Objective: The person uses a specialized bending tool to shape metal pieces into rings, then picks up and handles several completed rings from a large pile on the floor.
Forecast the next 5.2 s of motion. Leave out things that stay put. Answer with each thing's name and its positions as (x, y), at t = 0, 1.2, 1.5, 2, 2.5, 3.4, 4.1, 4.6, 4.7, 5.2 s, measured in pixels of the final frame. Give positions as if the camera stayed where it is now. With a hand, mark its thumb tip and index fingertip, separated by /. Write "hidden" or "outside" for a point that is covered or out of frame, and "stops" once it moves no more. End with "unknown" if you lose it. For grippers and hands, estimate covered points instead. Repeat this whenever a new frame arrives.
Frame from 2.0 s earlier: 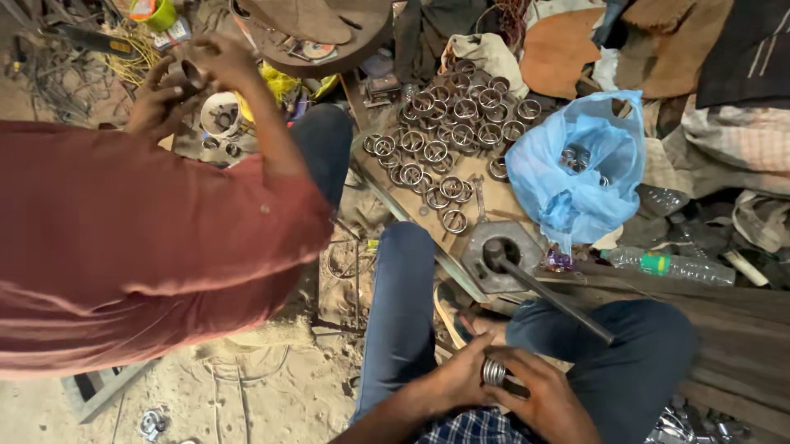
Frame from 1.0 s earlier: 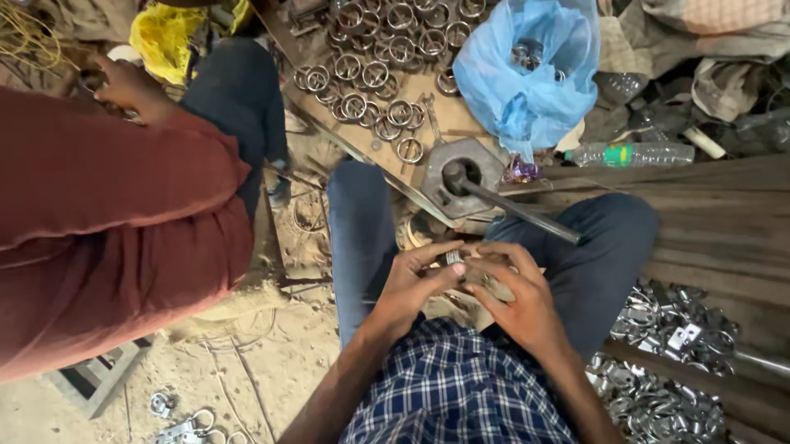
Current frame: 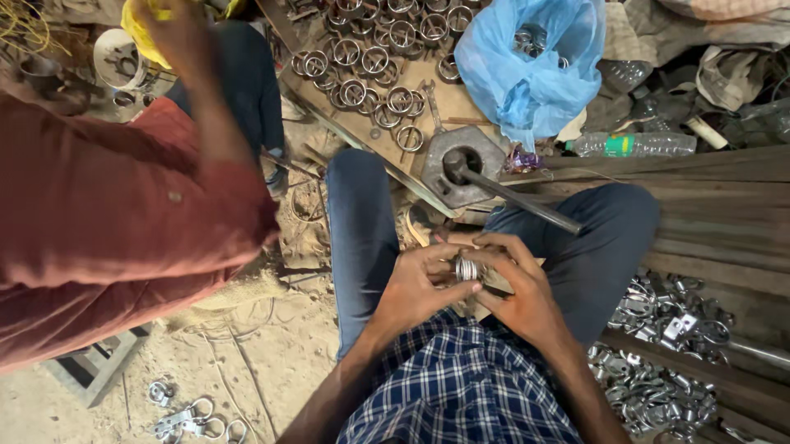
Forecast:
stack of shiny metal rings: (467, 269) (460, 276) (458, 274) (459, 278) (451, 262) (435, 265) (424, 234) (437, 237) (437, 233) (446, 233)
single shiny metal ring: hidden hidden hidden hidden (498, 258) (473, 251) (525, 178) (549, 37) hidden hidden
single shiny metal ring: hidden hidden hidden hidden hidden hidden (563, 181) (600, 31) (582, 63) (541, 224)
left hand: (475, 288)/(474, 259) (457, 272)/(469, 266) (452, 260)/(469, 264) (457, 272)/(472, 271) (463, 286)/(457, 234) (450, 279)/(433, 241) (434, 252)/(426, 213) (445, 255)/(441, 217) (445, 252)/(442, 214) (456, 249)/(451, 212)
right hand: (469, 291)/(465, 253) (465, 299)/(462, 248) (464, 295)/(458, 247) (465, 298)/(458, 258) (490, 281)/(495, 240) (460, 259)/(455, 253) (547, 179)/(547, 167) (581, 26)/(582, 18) (561, 60)/(564, 48) (557, 226)/(532, 219)

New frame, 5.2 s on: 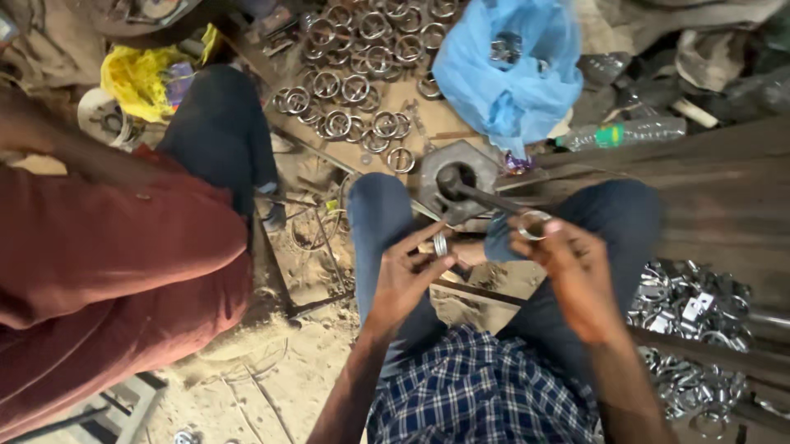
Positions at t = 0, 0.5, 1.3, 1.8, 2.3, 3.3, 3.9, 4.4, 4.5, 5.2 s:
stack of shiny metal rings: (441, 245) (445, 274) (452, 287) (453, 291) (459, 302) (461, 297) (465, 300) (464, 295) stops
single shiny metal ring: (535, 226) (460, 269) hidden hidden hidden hidden hidden hidden hidden hidden
left hand: (452, 261)/(443, 222) (442, 279)/(457, 252) (453, 305)/(453, 258) (459, 313)/(451, 261) (466, 324)/(450, 268) (471, 322)/(455, 276) (472, 322)/(462, 283) (465, 314)/(460, 270) (462, 314)/(461, 272) (461, 313)/(451, 272)
right hand: (551, 226)/(526, 221) (462, 291)/(461, 256) (465, 311)/(459, 274) (461, 315)/(456, 273) (464, 325)/(451, 284) (468, 324)/(470, 255) (467, 322)/(464, 288) (465, 319)/(464, 277) stops

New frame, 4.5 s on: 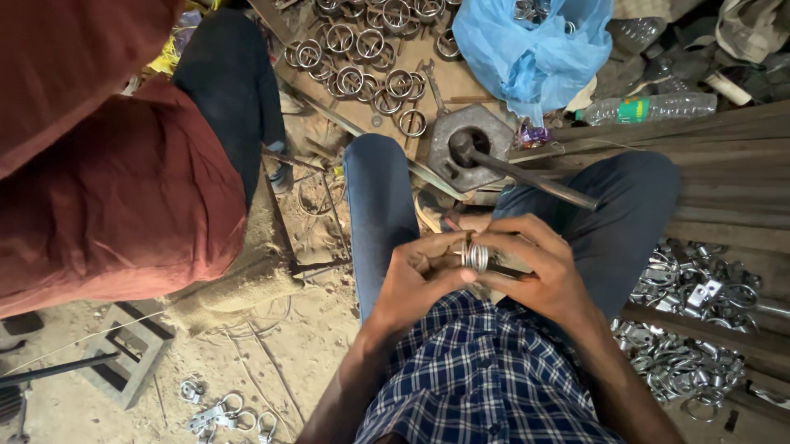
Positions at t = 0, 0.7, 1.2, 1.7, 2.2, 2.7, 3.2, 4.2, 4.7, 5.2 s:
stack of shiny metal rings: (475, 257) (474, 255) (465, 268) (458, 261) (460, 258) (460, 259) (471, 260) (466, 257) (463, 256) (472, 265)
single shiny metal ring: hidden (459, 254) (431, 224) (444, 229) (447, 222) (443, 226) (438, 230) hidden hidden hidden
left hand: (471, 275)/(472, 235) (470, 275)/(461, 235) (421, 239)/(432, 201) (447, 250)/(453, 224) (454, 255)/(458, 229) (464, 268)/(468, 245) (439, 238)/(448, 237) (469, 278)/(465, 238) (466, 274)/(466, 241) (465, 271)/(470, 251)
right hand: (474, 278)/(478, 236) (473, 276)/(477, 235) (465, 288)/(463, 249) (453, 277)/(461, 238) (462, 275)/(460, 236) (463, 279)/(457, 244) (465, 279)/(470, 237) (469, 281)/(462, 237) (469, 282)/(464, 239) (473, 285)/(471, 241)

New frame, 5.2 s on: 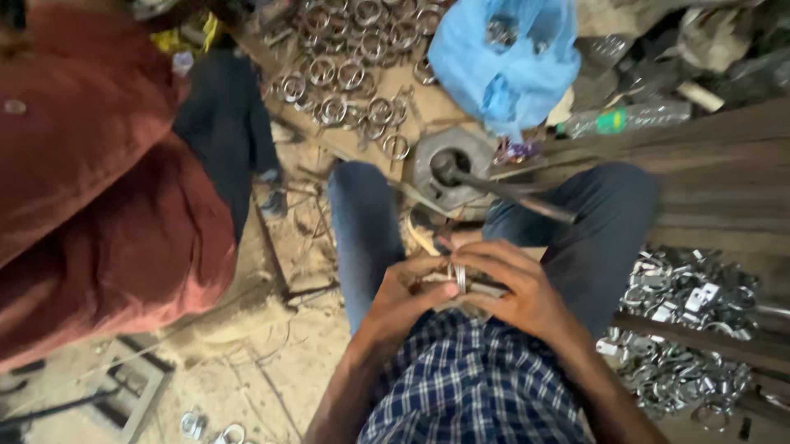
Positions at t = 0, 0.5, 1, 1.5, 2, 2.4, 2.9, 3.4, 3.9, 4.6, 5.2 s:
stack of shiny metal rings: (460, 279) (625, 234) (636, 200) (633, 211) (644, 197) (658, 200) (519, 270) (472, 276) (465, 284) (460, 290) (468, 289)
single shiny metal ring: hidden (455, 166) (500, 4) hidden hidden hidden hidden hidden hidden hidden hidden
shiny metal ring: hidden hidden hidden hidden (535, 0) (512, 100) (476, 254) hidden hidden hidden hidden
left hand: (453, 286)/(459, 265) (460, 171)/(457, 156) (501, 19)/outside (526, 26)/(529, 28) outside (500, 103)/(505, 96) (475, 260)/(467, 239) (477, 292)/(487, 264) (471, 294)/(482, 272) (461, 304)/(473, 281) (472, 308)/(480, 280)
right hand: (462, 299)/(457, 256) (604, 248)/(637, 211) (617, 208)/(648, 188) (612, 220)/(645, 198) (625, 202)/(657, 182) (638, 204)/(667, 186) (512, 291)/(522, 246) (474, 302)/(472, 261) (471, 313)/(463, 269) (463, 320)/(456, 273) (472, 318)/(467, 267)

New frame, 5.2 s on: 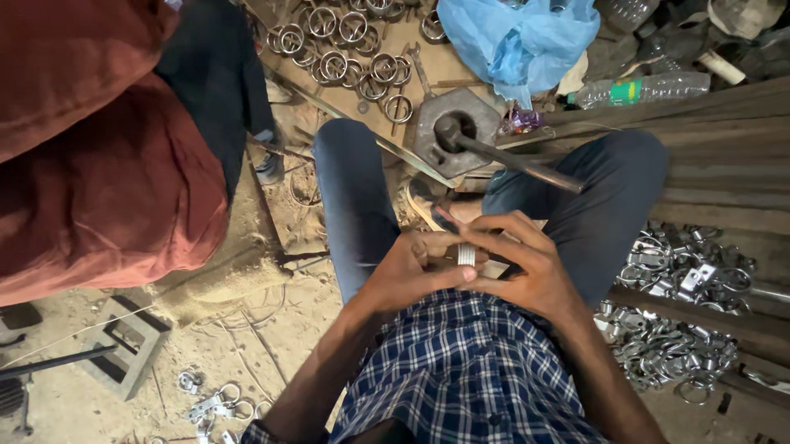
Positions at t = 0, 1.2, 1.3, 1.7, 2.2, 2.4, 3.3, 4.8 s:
stack of shiny metal rings: (467, 255) (448, 240) (451, 236) (456, 243) (461, 242) (461, 239) (454, 243) (459, 255)
left hand: (469, 273)/(479, 247) (453, 252)/(451, 201) (457, 252)/(451, 196) (460, 250)/(462, 201) (456, 271)/(460, 222) (455, 266)/(459, 223) (461, 267)/(449, 218) (463, 272)/(466, 242)
right hand: (468, 285)/(467, 232) (474, 250)/(453, 190) (462, 269)/(444, 216) (456, 270)/(450, 224) (458, 256)/(451, 220) (457, 255)/(450, 222) (464, 261)/(455, 222) (457, 276)/(449, 238)

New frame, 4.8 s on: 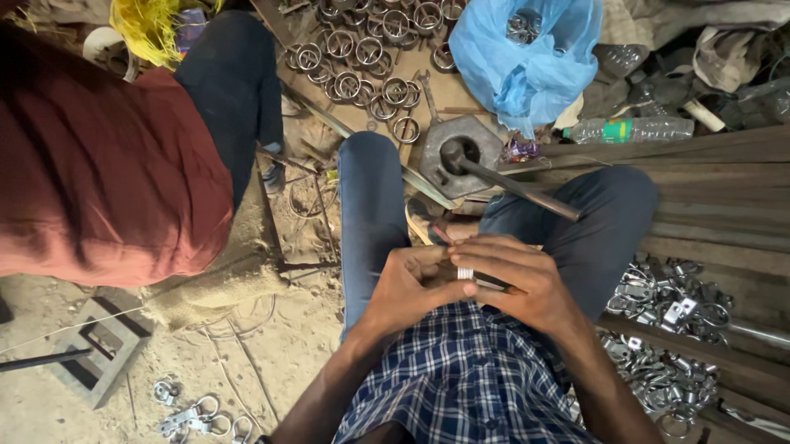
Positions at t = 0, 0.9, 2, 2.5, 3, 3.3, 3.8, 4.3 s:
stack of shiny metal rings: (465, 273) (495, 248) (594, 272) (707, 324) (468, 243) (466, 250) (458, 245) (447, 247)
single shiny metal ring: hidden hidden hidden hidden hidden hidden (475, 251) (516, 226)
left hand: (470, 290)/(472, 261) (409, 230)/(419, 219) (415, 232)/(422, 221) (415, 231)/(422, 221) (458, 256)/(464, 237) (464, 266)/(465, 236) (461, 261)/(460, 229) (431, 246)/(457, 238)
right hand: (463, 293)/(458, 256) (483, 267)/(488, 223) (621, 281)/(577, 248) (706, 361)/(649, 280) (466, 260)/(458, 222) (468, 272)/(463, 232) (468, 274)/(470, 228) (547, 216)/(496, 204)

